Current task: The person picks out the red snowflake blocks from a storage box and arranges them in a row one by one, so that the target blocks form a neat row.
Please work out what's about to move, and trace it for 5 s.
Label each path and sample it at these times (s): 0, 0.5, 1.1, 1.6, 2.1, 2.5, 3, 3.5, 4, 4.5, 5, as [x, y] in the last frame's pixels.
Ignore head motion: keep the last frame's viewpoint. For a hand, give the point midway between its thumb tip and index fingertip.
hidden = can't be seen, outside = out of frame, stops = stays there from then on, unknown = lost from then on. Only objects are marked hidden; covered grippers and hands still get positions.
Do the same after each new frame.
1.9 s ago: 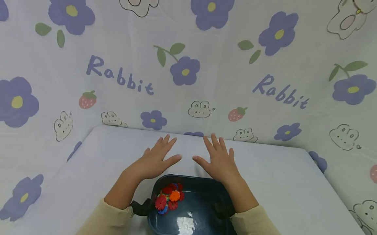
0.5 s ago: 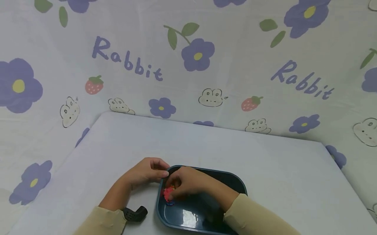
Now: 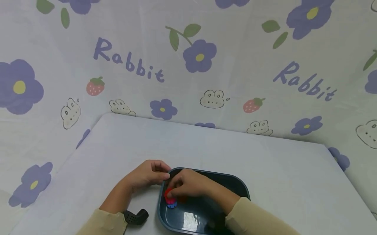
red snowflake block: hidden [168, 191] [171, 191] [190, 168] [239, 147] [257, 143] [246, 148] [240, 152] [237, 156] stops
right hand: [173, 188] [173, 183] [175, 183] [192, 162] [237, 144] [252, 140] [243, 144] [237, 149] [235, 151] [236, 152] [245, 143]

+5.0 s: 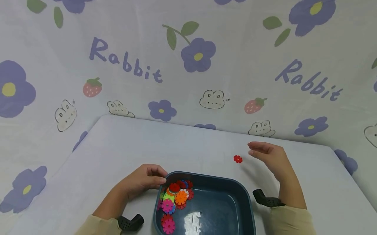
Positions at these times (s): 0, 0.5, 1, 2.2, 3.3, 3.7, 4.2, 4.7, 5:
red snowflake block: [174, 187] [174, 187] [174, 187] [171, 192] [171, 199] [171, 198] [175, 183] [211, 133] [229, 135]
right hand: [246, 145] [229, 144] [197, 165] [176, 185] [175, 191] [173, 192] [178, 176] [209, 133] [226, 133]

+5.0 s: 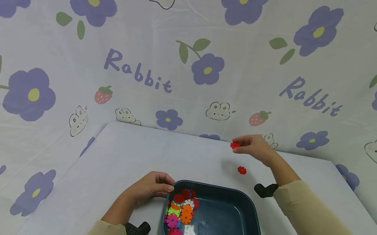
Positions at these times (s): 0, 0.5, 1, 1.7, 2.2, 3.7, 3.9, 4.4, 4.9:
red snowflake block: [235, 145] [250, 163] [251, 169] stops
right hand: [232, 143] [245, 159] [246, 165] [246, 166] [246, 165] [184, 186] [184, 194] [184, 198] [181, 198]

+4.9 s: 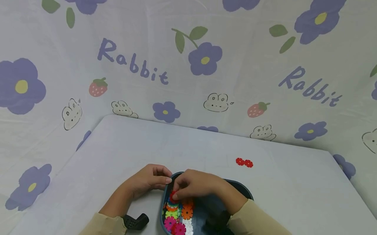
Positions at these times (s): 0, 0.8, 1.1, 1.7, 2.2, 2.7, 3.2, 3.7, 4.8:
red snowflake block: [174, 195] [176, 198] [176, 196] [181, 183] [226, 155] [259, 148] [265, 155] [262, 160] [257, 163]
right hand: [179, 190] [178, 192] [178, 191] [184, 178] [225, 153] [254, 146] [260, 150] [257, 155] [253, 158]

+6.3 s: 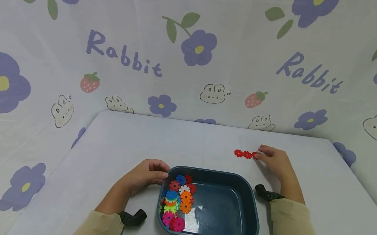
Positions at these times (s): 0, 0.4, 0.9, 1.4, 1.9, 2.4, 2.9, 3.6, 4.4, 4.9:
red snowflake block: [174, 185] [174, 185] [174, 185] [174, 185] [174, 185] [174, 185] [174, 194] [173, 195] [172, 192] [173, 191]
right hand: [254, 148] [254, 135] [225, 141] [197, 160] [184, 180] [179, 183] [179, 188] [178, 185] stops

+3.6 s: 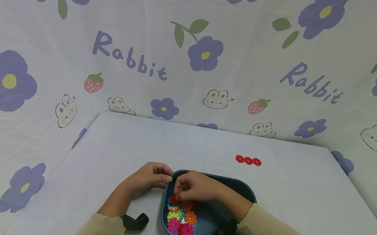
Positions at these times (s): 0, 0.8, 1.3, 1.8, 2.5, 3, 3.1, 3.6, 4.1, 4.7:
red snowflake block: [175, 199] [175, 197] [176, 195] [179, 187] [243, 144] [268, 152] [268, 155] [268, 159] [266, 161] [265, 163]
right hand: [181, 190] [179, 189] [178, 189] [182, 180] [239, 142] [261, 148] [262, 150] [262, 155] [261, 157] [261, 158]

